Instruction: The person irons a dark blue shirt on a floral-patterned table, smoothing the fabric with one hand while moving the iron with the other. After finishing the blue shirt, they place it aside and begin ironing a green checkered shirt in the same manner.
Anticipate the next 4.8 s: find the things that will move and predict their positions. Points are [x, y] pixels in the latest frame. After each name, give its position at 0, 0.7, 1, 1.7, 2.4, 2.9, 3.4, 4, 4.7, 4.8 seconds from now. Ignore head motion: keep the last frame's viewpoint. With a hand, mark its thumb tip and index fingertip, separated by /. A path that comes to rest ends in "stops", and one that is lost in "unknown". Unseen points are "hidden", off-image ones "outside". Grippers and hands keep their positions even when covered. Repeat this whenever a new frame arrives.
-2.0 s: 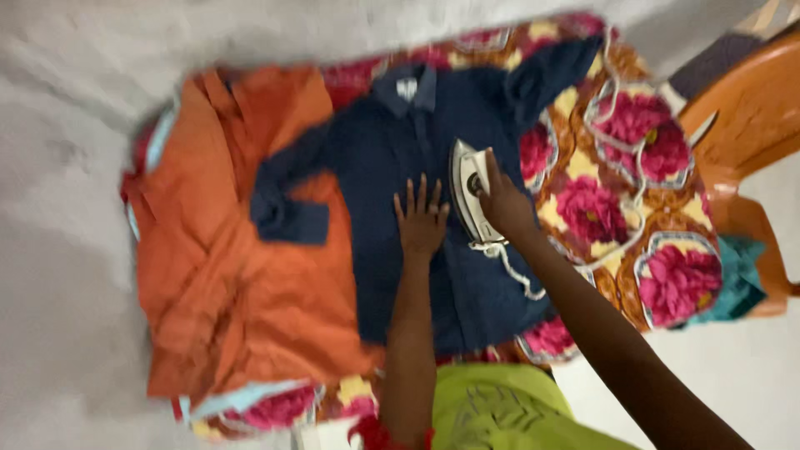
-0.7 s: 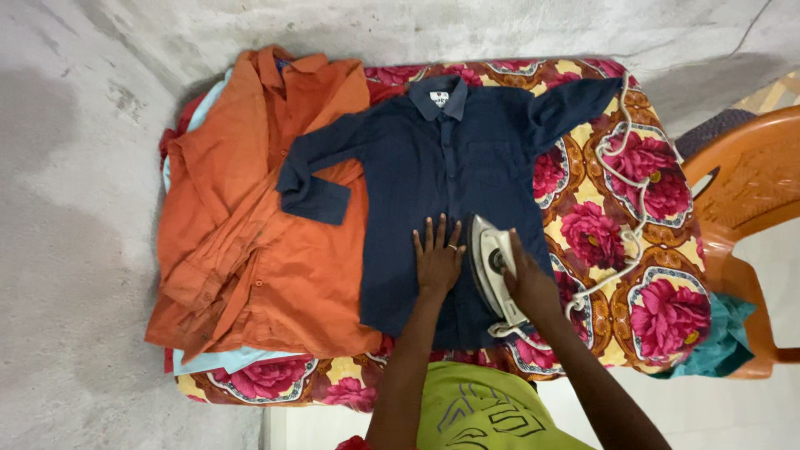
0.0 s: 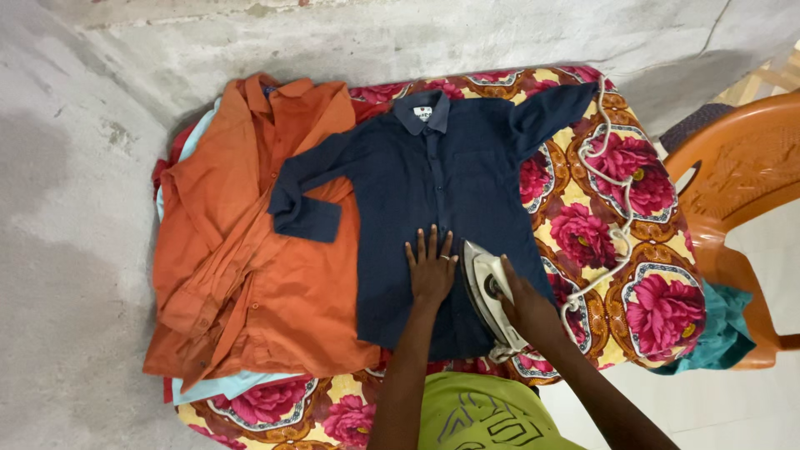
white clothes iron: [491, 295] [497, 270] [493, 271] [498, 257] [518, 264] [525, 315] [509, 256] [501, 265] [495, 279] [495, 279]
left hand: [456, 255]/[448, 232] [455, 258]/[448, 235] [451, 250]/[444, 228] [456, 252]/[449, 229] [464, 272]/[453, 245] [470, 280]/[461, 256] [464, 284]/[457, 259] [463, 279]/[453, 254] stops
right hand: [501, 299]/[507, 258] [505, 276]/[515, 236] [504, 279]/[512, 238] [505, 263]/[520, 222] [521, 261]/[535, 221] [533, 322]/[538, 279] [512, 257]/[527, 219] [505, 267]/[521, 228] [503, 286]/[515, 246] [501, 282]/[515, 243]

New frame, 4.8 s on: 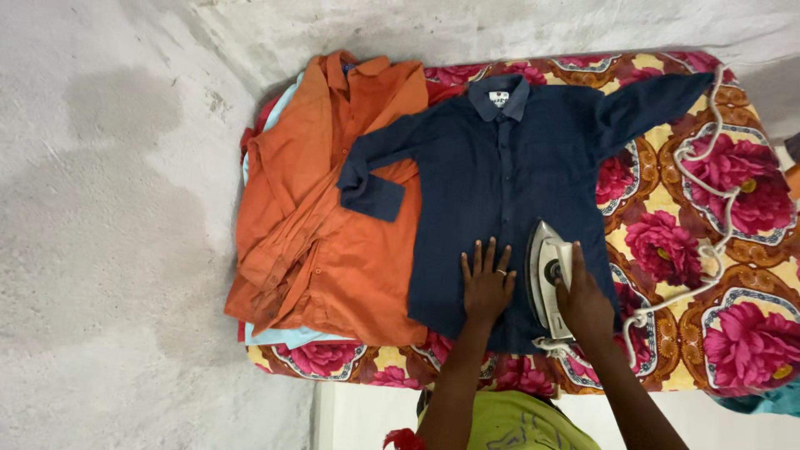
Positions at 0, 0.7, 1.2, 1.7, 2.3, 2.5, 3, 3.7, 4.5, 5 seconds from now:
white clothes iron: [550, 280] [561, 283] [586, 251] [580, 271] [592, 175] [603, 140] [550, 232] [543, 267] [564, 286] [586, 274]
left hand: [513, 272]/[507, 246] [523, 274]/[514, 239] [517, 275]/[511, 245] [519, 274]/[514, 245] [520, 274]/[514, 246] [520, 273]/[515, 243] [519, 273]/[514, 242] [512, 267]/[509, 242] [511, 292]/[504, 263] [509, 290]/[503, 263]
right hand: [557, 284]/[580, 245] [568, 286]/[594, 247] [592, 255]/[621, 218] [587, 279]/[615, 240] [600, 169]/[629, 130] [608, 133]/[643, 101] [554, 241]/[578, 202] [549, 271]/[570, 233] [572, 291]/[593, 249] [592, 272]/[619, 236]

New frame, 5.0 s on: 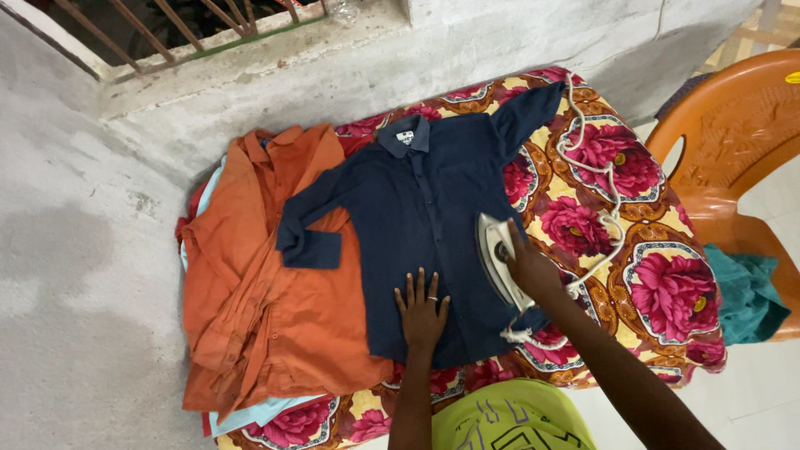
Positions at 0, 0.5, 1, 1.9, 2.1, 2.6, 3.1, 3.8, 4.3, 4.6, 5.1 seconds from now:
white clothes iron: [501, 260] [493, 294] [419, 243] [393, 222] [389, 213] [390, 215] [494, 236] [474, 187] [476, 221] [473, 189] [477, 242]
left hand: [447, 297]/[434, 274] [442, 294]/[430, 271] [408, 281]/[392, 266] [413, 284]/[392, 266] [414, 284]/[392, 267] [412, 284]/[392, 269] [423, 276]/[406, 260] [446, 264]/[428, 242] stops
right hand: [505, 257]/[514, 219] [503, 298]/[504, 257] [427, 245]/[422, 206] [402, 224]/[393, 188] [391, 213]/[389, 178] [382, 207]/[388, 176] [497, 244]/[500, 201] [478, 188]/[487, 151] [484, 229]/[490, 188] [478, 190]/[486, 153] [486, 248]/[493, 208]

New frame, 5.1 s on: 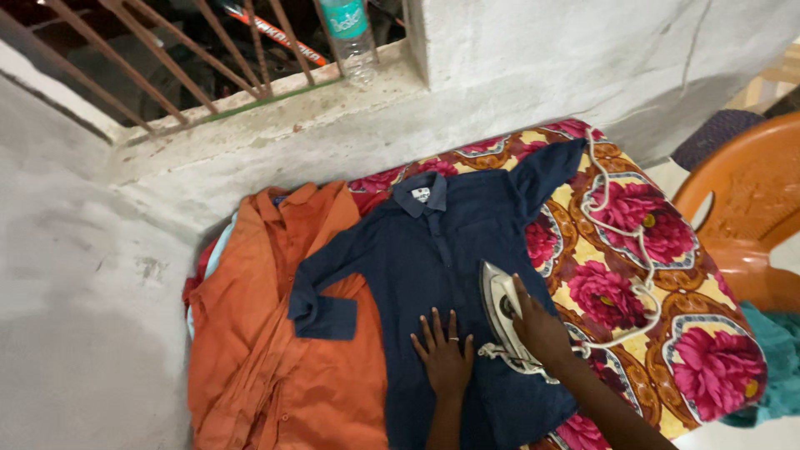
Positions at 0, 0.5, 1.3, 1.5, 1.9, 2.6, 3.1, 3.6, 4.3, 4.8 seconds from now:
white clothes iron: [506, 312] [494, 265] [505, 309] [505, 305] [505, 306] [503, 306] [496, 307] [453, 303] [433, 289] [447, 306]
left hand: [469, 336]/[450, 311] [464, 331]/[447, 311] [347, 308]/[356, 307] [464, 341]/[465, 324] [425, 353]/[405, 321] [435, 376]/[426, 369] [467, 372]/[457, 351] [469, 364]/[463, 354] [461, 372]/[455, 360] [456, 378]/[454, 368]
right hand: [515, 319]/[521, 276] [498, 262]/[507, 224] [509, 309]/[516, 267] [508, 305]/[515, 263] [507, 305]/[515, 265] [507, 305]/[514, 264] [503, 311]/[510, 266] [456, 303]/[450, 260] [431, 286]/[431, 249] [443, 295]/[450, 263]

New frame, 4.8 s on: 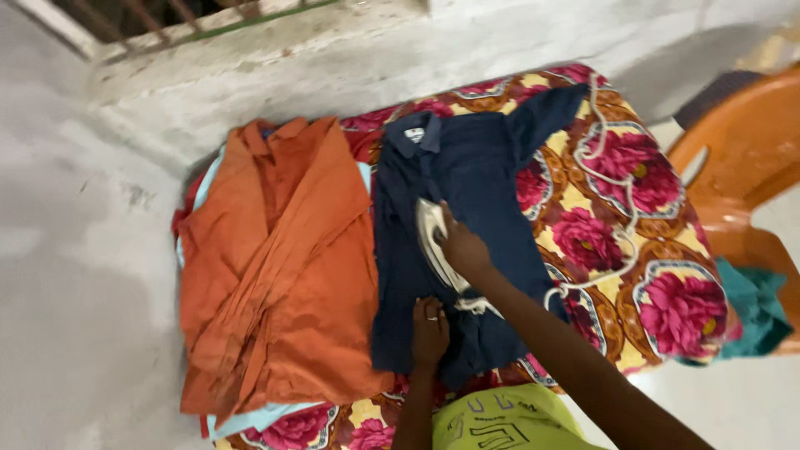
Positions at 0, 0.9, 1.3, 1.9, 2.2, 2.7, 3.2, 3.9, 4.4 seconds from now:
white clothes iron: [439, 245] [588, 240] [624, 195] [637, 166] [631, 174] [619, 189] [611, 194] [591, 206] [510, 208]
dark blue shirt: [460, 247] [460, 247] [460, 247] [451, 239] [466, 234] [461, 246] [467, 244] [468, 230] [457, 233]
left hand: [442, 313]/[440, 303] [458, 307]/[457, 298] [514, 242]/[515, 232] [585, 114]/[576, 111] [538, 144]/[514, 132] [485, 200]/[473, 181] [465, 220]/[456, 212] [500, 283]/[484, 260] [523, 309]/[518, 303]
right hand: [435, 234]/[445, 203] [575, 247]/[603, 210] [602, 211]/[626, 171] [610, 206]/[631, 168] [606, 208]/[627, 170] [601, 206]/[624, 167] [599, 204]/[619, 165] [583, 204]/[601, 166] [503, 213]/[510, 169]

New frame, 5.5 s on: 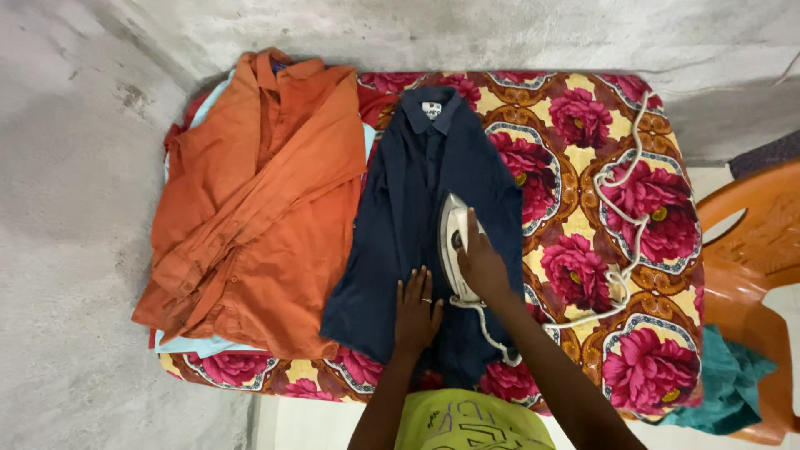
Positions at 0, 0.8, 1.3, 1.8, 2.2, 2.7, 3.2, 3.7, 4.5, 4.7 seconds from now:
white clothes iron: [459, 247] [467, 263] [546, 217] [588, 188] [597, 205] [596, 212] stops
dark blue shirt: [428, 235] [428, 235] [428, 235] [428, 235] [428, 235] [428, 235] [439, 239] [437, 268] [221, 288] [206, 203]
left hand: [440, 302]/[427, 274] [437, 304]/[439, 281] [440, 304]/[442, 281] [441, 302]/[442, 279] [440, 300]/[441, 278] [396, 245]/[387, 228] [391, 172]/[363, 156] [387, 210]/[385, 192] [42, 254]/[33, 224] [72, 115]/outside
right hand: [461, 251]/[477, 209] [466, 264]/[483, 221] [557, 263]/[566, 243] [579, 225]/[594, 217] [578, 230]/[594, 221] [491, 231]/[506, 212] [472, 159]/[495, 134] [451, 185]/[454, 165] [330, 220]/[318, 173] [301, 111]/[311, 69]

